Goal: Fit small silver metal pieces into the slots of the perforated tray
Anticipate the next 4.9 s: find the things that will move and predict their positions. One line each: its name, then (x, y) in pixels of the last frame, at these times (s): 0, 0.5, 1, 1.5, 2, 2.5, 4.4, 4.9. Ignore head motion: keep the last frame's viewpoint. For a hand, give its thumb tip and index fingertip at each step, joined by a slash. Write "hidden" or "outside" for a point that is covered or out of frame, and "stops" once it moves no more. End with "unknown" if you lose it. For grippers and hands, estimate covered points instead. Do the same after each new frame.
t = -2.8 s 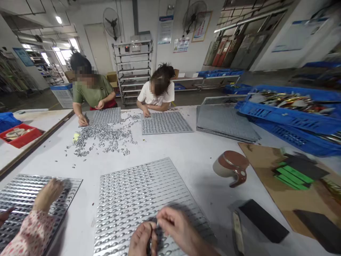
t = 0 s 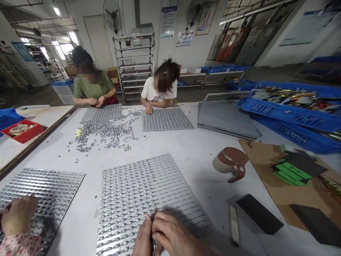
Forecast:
right hand: (156, 234)/(155, 240) (155, 219)/(155, 225) (159, 187)/(157, 188) (156, 189)/(155, 191) (159, 190)/(158, 194) (157, 191)/(157, 195) (162, 192)/(160, 197) (163, 199)/(156, 198)

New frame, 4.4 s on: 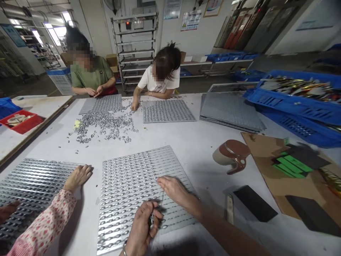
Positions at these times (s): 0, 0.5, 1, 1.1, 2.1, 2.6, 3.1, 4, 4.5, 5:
left hand: (154, 201)/(158, 205) (151, 199)/(157, 205) (152, 200)/(158, 209) (155, 202)/(160, 210) (152, 208)/(153, 205) (155, 205)/(154, 211) (156, 209)/(153, 208) (153, 206)/(152, 208) (151, 203)/(156, 208) unknown
right hand: (160, 181)/(158, 187) (162, 188)/(155, 187) (158, 208)/(157, 214) (162, 191)/(162, 197) (172, 193)/(166, 195) (168, 191)/(165, 197) (160, 186)/(159, 191) (160, 189)/(161, 194) (159, 198)/(156, 200) (163, 214)/(163, 219)

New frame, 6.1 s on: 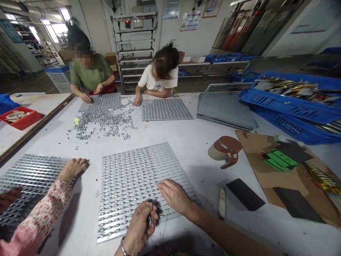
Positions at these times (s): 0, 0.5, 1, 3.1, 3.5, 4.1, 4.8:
right hand: (162, 188)/(157, 191) (156, 223)/(154, 228) (161, 209)/(160, 215) (164, 210)/(163, 217) (161, 211)/(162, 216) (168, 194)/(169, 201) (164, 195)/(163, 200)

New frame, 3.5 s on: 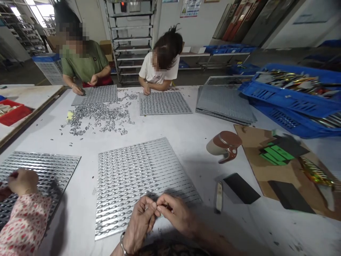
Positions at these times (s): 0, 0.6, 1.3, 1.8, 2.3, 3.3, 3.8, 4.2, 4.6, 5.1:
handful of small silver metal pieces: (149, 213) (149, 215) (152, 215) (148, 220) (148, 215) (147, 218) (147, 216) (150, 222) (147, 218) (139, 214)
left hand: (156, 200)/(155, 210) (152, 201)/(154, 202) (157, 203)/(156, 213) (155, 203)/(154, 214) (153, 199)/(155, 201) (153, 200)/(152, 208) (148, 198)/(152, 204) (153, 200)/(153, 215) (151, 203)/(154, 203) (145, 196)/(147, 197)
right hand: (159, 207)/(160, 211) (165, 190)/(166, 196) (162, 190)/(161, 194) (157, 207)/(153, 208) (164, 192)/(164, 197) (163, 190)/(161, 194) (161, 191)/(158, 195) (157, 216)/(151, 217) (167, 199)/(166, 203) (166, 201)/(164, 205)

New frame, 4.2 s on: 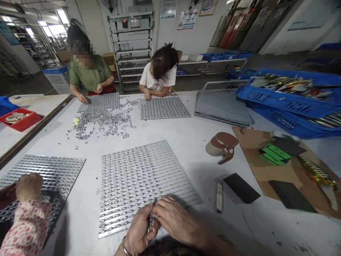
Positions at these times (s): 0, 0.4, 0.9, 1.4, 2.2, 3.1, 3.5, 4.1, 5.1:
handful of small silver metal pieces: (151, 221) (148, 217) (141, 213) (143, 213) (151, 219) (146, 217) (156, 234) (157, 228) (146, 220)
left hand: (154, 199)/(154, 215) (153, 203)/(155, 202) (147, 196)/(149, 197) (148, 197)/(148, 198) (158, 202)/(157, 210) (150, 200)/(152, 206) (160, 204)/(167, 219) (160, 204)/(162, 220) (151, 201)/(156, 208)
right hand: (159, 216)/(153, 217) (168, 199)/(167, 203) (167, 201)/(165, 206) (166, 199)/(164, 203) (167, 202)/(167, 206) (168, 201)/(169, 202) (159, 228)/(157, 231) (164, 216)/(166, 221) (172, 207)/(169, 212)

